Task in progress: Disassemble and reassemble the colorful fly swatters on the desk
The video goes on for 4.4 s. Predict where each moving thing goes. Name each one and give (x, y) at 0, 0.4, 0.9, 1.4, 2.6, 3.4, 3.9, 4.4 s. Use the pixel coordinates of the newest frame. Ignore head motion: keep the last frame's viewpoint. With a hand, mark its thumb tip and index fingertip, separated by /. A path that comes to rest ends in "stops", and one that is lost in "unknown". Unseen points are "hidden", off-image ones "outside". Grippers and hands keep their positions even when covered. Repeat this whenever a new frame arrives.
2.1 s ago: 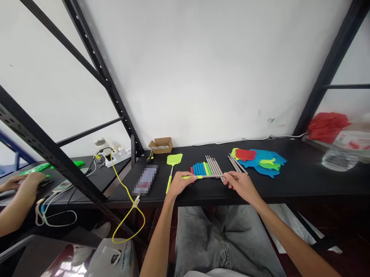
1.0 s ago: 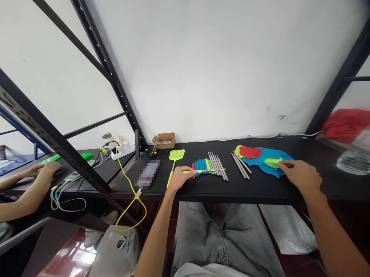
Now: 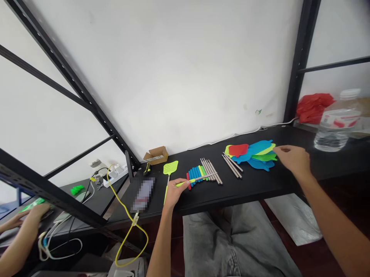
yellow mesh swatter head: (267, 151) (287, 156) (249, 162) (248, 158) (251, 172) (235, 169) (229, 168) (239, 173)
right hand: (275, 149)/(277, 150) (288, 138)/(288, 139) (244, 156)/(246, 155) (255, 163)/(256, 160) (246, 170)/(247, 168) (232, 172)/(225, 165) (229, 165)/(221, 153) (235, 164)/(225, 160)

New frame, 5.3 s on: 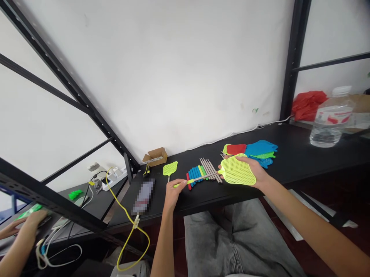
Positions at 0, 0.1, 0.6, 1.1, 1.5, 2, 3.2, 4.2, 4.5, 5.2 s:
yellow mesh swatter head: (238, 170) (236, 171) (238, 171) (236, 172) (236, 171) (236, 172) (234, 172) (235, 175) (235, 176) (231, 178)
left hand: (186, 181)/(188, 185) (186, 181)/(187, 185) (186, 181)/(188, 185) (185, 181)/(186, 186) (185, 180)/(186, 185) (185, 181)/(185, 188) (185, 180)/(179, 192) stops
right hand: (235, 157)/(225, 159) (234, 157)/(224, 159) (235, 161)/(226, 160) (233, 160)/(226, 159) (233, 159)/(226, 158) (233, 161)/(226, 160) (231, 161)/(225, 159) (232, 164)/(223, 163) (231, 164)/(223, 164) (226, 168)/(220, 167)

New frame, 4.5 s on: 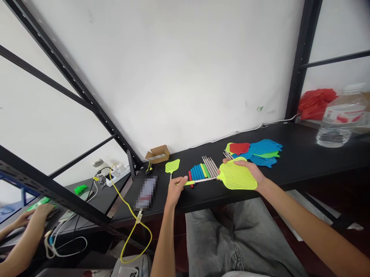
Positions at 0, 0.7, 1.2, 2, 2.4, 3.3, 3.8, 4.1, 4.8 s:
metal swatter rod with yellow grip: (197, 182) (196, 182) (198, 182) (171, 181) (171, 182) (172, 185) stops
yellow mesh swatter head: (238, 175) (233, 177) (236, 174) (174, 164) stops
metal swatter rod: (216, 167) (216, 167) (216, 167) (216, 167) (216, 167) (216, 167) (216, 168) (216, 168) (223, 156)
left hand: (187, 177)/(183, 189) (188, 177)/(181, 189) (193, 183)/(193, 187) (171, 186)/(172, 182) (178, 187)/(176, 191) (193, 186)/(195, 181) (193, 186)/(194, 181) (193, 187)/(195, 184) (189, 184)/(190, 175)
right hand: (234, 162)/(226, 162) (228, 167)/(223, 166) (232, 162)/(220, 161) (230, 160)/(219, 160) (229, 161)/(219, 162) (220, 175)/(217, 173) (220, 175)/(220, 172) (219, 176)/(221, 174) (227, 163)/(226, 167)

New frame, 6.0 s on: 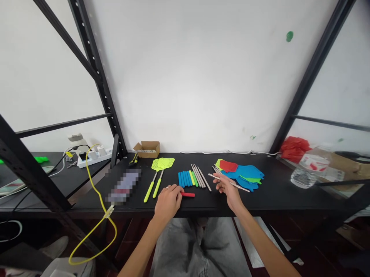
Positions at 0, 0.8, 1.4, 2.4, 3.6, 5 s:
metal swatter rod: (229, 182) (221, 180) (219, 181) (207, 186) (202, 188) (202, 183)
right hand: (220, 178)/(215, 176) (222, 176)/(215, 179) (219, 179)/(220, 178) (218, 180)/(218, 178) (212, 182)/(210, 181) (217, 180)/(217, 178)

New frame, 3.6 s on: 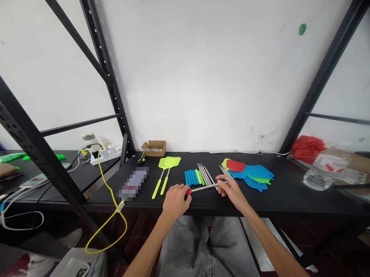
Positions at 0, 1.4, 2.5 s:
right hand: (218, 180)/(216, 180) (224, 178)/(223, 177) (218, 184)/(213, 182)

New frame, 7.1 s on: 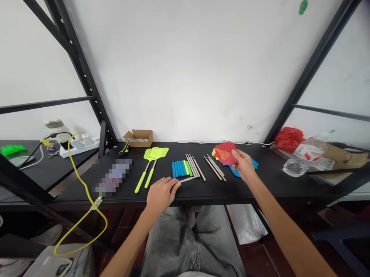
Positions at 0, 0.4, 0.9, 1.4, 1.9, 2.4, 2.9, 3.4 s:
red mesh swatter head: (227, 153) (215, 171) (211, 173) (211, 173) (211, 173) (211, 175) (211, 174) (208, 175)
right hand: (232, 150)/(231, 154) (220, 169)/(220, 168) (217, 171)/(216, 169) (216, 171)/(213, 168) (214, 173)/(211, 171) (215, 174)/(212, 175) (214, 175)/(211, 173) (211, 177)/(208, 170)

